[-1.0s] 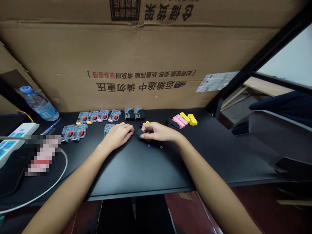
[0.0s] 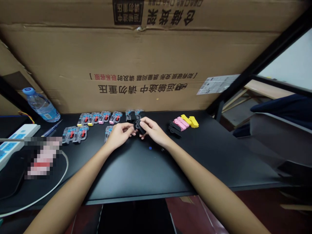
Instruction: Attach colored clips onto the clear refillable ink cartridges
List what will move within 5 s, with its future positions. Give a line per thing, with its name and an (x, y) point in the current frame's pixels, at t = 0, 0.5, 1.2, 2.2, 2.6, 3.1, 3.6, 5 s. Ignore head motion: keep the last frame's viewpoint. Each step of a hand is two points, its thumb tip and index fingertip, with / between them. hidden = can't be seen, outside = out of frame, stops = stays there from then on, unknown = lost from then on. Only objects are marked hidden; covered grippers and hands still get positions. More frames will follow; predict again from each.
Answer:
black plastic clip: (139, 127) (139, 124) (140, 126) (148, 120) (143, 121) (141, 123) (139, 126) (142, 132)
left hand: (137, 127)/(138, 129) (135, 125)/(137, 125) (136, 128)/(137, 130) (136, 134)/(141, 132) (130, 130)/(133, 131) (128, 138)/(128, 137) (127, 136)/(125, 135) (136, 131)/(142, 127)
right hand: (139, 122)/(140, 126) (139, 122)/(139, 124) (138, 122)/(138, 125) (149, 113)/(149, 118) (143, 118)/(143, 122) (141, 120)/(142, 123) (138, 123)/(139, 126) (139, 126)/(139, 126)

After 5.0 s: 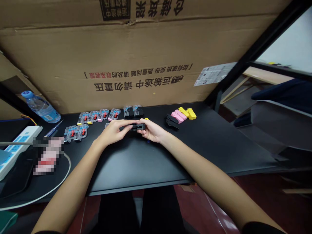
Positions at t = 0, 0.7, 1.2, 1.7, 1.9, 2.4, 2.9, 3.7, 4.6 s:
left hand: (132, 127)/(138, 122) (133, 128)/(137, 125) (132, 127)/(136, 124) (132, 127)/(138, 125) (132, 127)/(136, 124) (131, 127)/(135, 124) (130, 127)/(135, 124) (129, 125)/(133, 123) (116, 131)/(112, 124)
right hand: (135, 122)/(136, 121) (134, 123)/(134, 126) (133, 123)/(134, 125) (133, 122)/(133, 125) (132, 122)/(134, 125) (132, 123)/(133, 126) (131, 124)/(133, 127) (132, 122)/(131, 125) (135, 116)/(138, 122)

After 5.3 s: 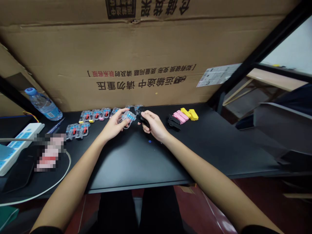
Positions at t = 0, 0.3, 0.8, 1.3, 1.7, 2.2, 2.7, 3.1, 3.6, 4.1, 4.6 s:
clear ink cartridge: (128, 118) (128, 118) (129, 117) (130, 118) (130, 118) (131, 119) (130, 120) (130, 119) (129, 120) (132, 115) (131, 112)
left hand: (130, 120)/(130, 110) (132, 118)/(129, 110) (131, 115)/(131, 107) (132, 116)/(131, 106) (132, 117)/(132, 108) (133, 117)/(133, 110) (133, 117)/(134, 110) (133, 117)/(133, 110) (130, 117)/(129, 111) (131, 119)/(133, 117) (134, 118)/(131, 117)
right hand: (140, 111)/(143, 118) (140, 112)/(141, 117) (141, 113)/(141, 115) (141, 115)/(135, 110) (140, 115)/(134, 110) (139, 116)/(134, 109) (138, 117)/(133, 110) (136, 118)/(135, 112) (135, 122)/(134, 113) (138, 113)/(140, 122) (137, 114)/(138, 117)

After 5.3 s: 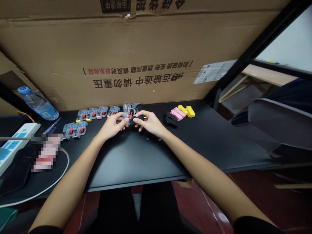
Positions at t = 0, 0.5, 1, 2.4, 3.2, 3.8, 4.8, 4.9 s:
left hand: (131, 119)/(129, 118) (130, 120)/(130, 118) (132, 120)/(129, 122) (129, 115)/(127, 120) (131, 117)/(128, 122) (130, 117)/(128, 121) (131, 117)/(129, 121) (127, 113)/(129, 119)
right hand: (131, 119)/(135, 118) (131, 121)/(135, 120) (130, 119)/(134, 119) (132, 125)/(132, 114) (132, 125)/(133, 116) (133, 122)/(131, 115) stops

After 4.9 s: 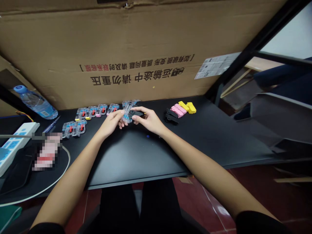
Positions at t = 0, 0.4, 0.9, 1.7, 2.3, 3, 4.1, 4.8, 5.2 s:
black plastic clip: (136, 114) (136, 113) (137, 107) (132, 112) (134, 109) stops
clear ink cartridge: (128, 113) (126, 112) (128, 111) (127, 109) (126, 107) stops
left hand: (126, 110)/(128, 117) (129, 115)/(128, 114) stops
right hand: (131, 117)/(130, 110) (138, 104)/(134, 112) (141, 103)/(140, 106) (130, 118)/(135, 122) (136, 110)/(140, 115) (138, 106)/(139, 110) (134, 111)/(137, 113) (136, 109)/(138, 113) (139, 106)/(139, 110)

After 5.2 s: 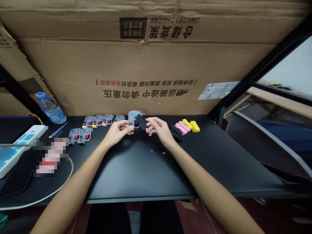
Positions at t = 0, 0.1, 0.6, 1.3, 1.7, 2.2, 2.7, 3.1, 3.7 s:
black plastic clip: (141, 122) (139, 122) (142, 119) (158, 116) (152, 120) stops
clear ink cartridge: (134, 119) (134, 119) (134, 119) (158, 109) (151, 117) stops
clear ink cartridge: (86, 135) (86, 135) (86, 135) (86, 135) (86, 135) (86, 135) (87, 136) (102, 138) (111, 138)
clear ink cartridge: (75, 136) (75, 136) (75, 136) (75, 136) (75, 136) (75, 136) (76, 139) (89, 139) hidden
left hand: (135, 127)/(133, 126) (136, 127)/(134, 126) (136, 128)/(133, 127) (134, 128)/(135, 130) (136, 135)/(138, 138) (109, 117)/(109, 122) (92, 130)/(80, 132) (105, 130)/(93, 132) (116, 129)/(108, 133)
right hand: (146, 121)/(145, 123) (141, 126)/(141, 127) (144, 122)/(145, 122) (155, 115)/(158, 113) (154, 119)/(157, 115) (153, 121)/(154, 118) (155, 120)/(155, 117) (164, 111)/(163, 120) (155, 123)/(163, 135)

